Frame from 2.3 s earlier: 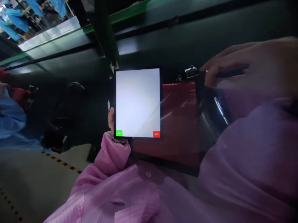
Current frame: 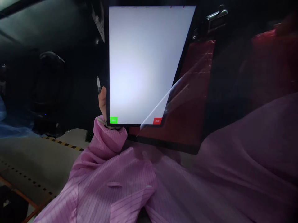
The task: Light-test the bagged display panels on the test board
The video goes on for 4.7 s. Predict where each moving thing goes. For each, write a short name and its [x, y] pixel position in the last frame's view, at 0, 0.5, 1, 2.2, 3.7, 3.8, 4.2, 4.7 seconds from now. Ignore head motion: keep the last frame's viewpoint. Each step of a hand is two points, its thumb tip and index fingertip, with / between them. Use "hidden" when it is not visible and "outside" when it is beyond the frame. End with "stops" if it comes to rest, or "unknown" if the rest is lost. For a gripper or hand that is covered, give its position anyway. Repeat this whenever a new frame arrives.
display panel with flex cable: hidden [142, 70] hidden [133, 76] [138, 74] [139, 75] [134, 78] [131, 77]

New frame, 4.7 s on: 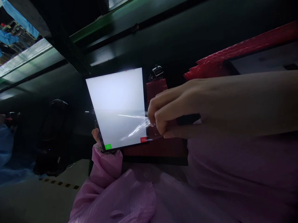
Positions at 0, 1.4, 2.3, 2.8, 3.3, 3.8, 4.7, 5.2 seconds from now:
display panel with flex cable: [119, 110] [118, 107] [136, 121] [145, 122] [149, 121] [166, 114] [146, 111] [148, 117]
left hand: [95, 127]/[112, 114] [101, 121]/[114, 113] [135, 123]/[144, 117] [119, 134]/[119, 126] [121, 135]/[122, 125] [133, 139]/[131, 128] [125, 137]/[131, 125] [116, 112]/[121, 106]

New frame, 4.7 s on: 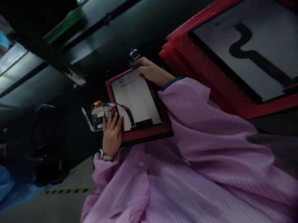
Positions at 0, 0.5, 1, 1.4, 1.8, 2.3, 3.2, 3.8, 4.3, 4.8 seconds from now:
display panel with flex cable: [136, 100] [138, 105] [138, 105] [138, 105] [138, 105] [138, 105] [138, 105] [138, 105] [138, 105] [138, 109]
red bubble bag: [139, 107] [139, 107] [139, 107] [139, 107] [139, 107] [139, 107] [139, 107] [139, 107] [139, 107] [139, 113]
left hand: [119, 127]/[122, 115] [102, 104]/[106, 97] [109, 110]/[110, 114] [112, 111]/[114, 115] [113, 112]/[115, 115] [111, 111]/[114, 115] [99, 105]/[101, 102] [59, 133]/[59, 129] [52, 136]/[50, 131] [128, 137]/[127, 129]
right hand: [138, 72]/[133, 66] [118, 92]/[118, 95] [116, 107]/[118, 109] [116, 112]/[115, 114] [115, 111]/[116, 115] [113, 111]/[115, 115] [117, 94]/[118, 103] [139, 74]/[142, 67] [140, 75]/[144, 66] [140, 73]/[140, 73]

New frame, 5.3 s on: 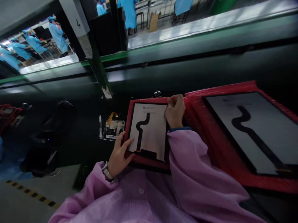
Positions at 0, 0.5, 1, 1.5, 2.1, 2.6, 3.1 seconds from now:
display panel with flex cable: [148, 131] [149, 131] [91, 122] [81, 125] [94, 120] stops
red bubble bag: [148, 136] [148, 134] [95, 125] [81, 129] [100, 122] stops
display panel with flex cable: [251, 131] [251, 131] [251, 131] [251, 131] [251, 131] [251, 131] [208, 146]
red bubble bag: [247, 136] [247, 136] [247, 136] [247, 136] [247, 136] [247, 136] [203, 142]
left hand: [133, 152]/[133, 139] [132, 140]/[124, 128] [78, 134]/[73, 130] [74, 132]/[70, 132] [127, 149]/[132, 149] [150, 163]/[162, 164] [194, 158]/[182, 151]
right hand: [169, 99]/[169, 100] [165, 97]/[170, 98] [146, 102]/[139, 107] [144, 106]/[139, 110] [150, 134]/[146, 126] [250, 160]/[249, 158] [166, 165]/[161, 164]

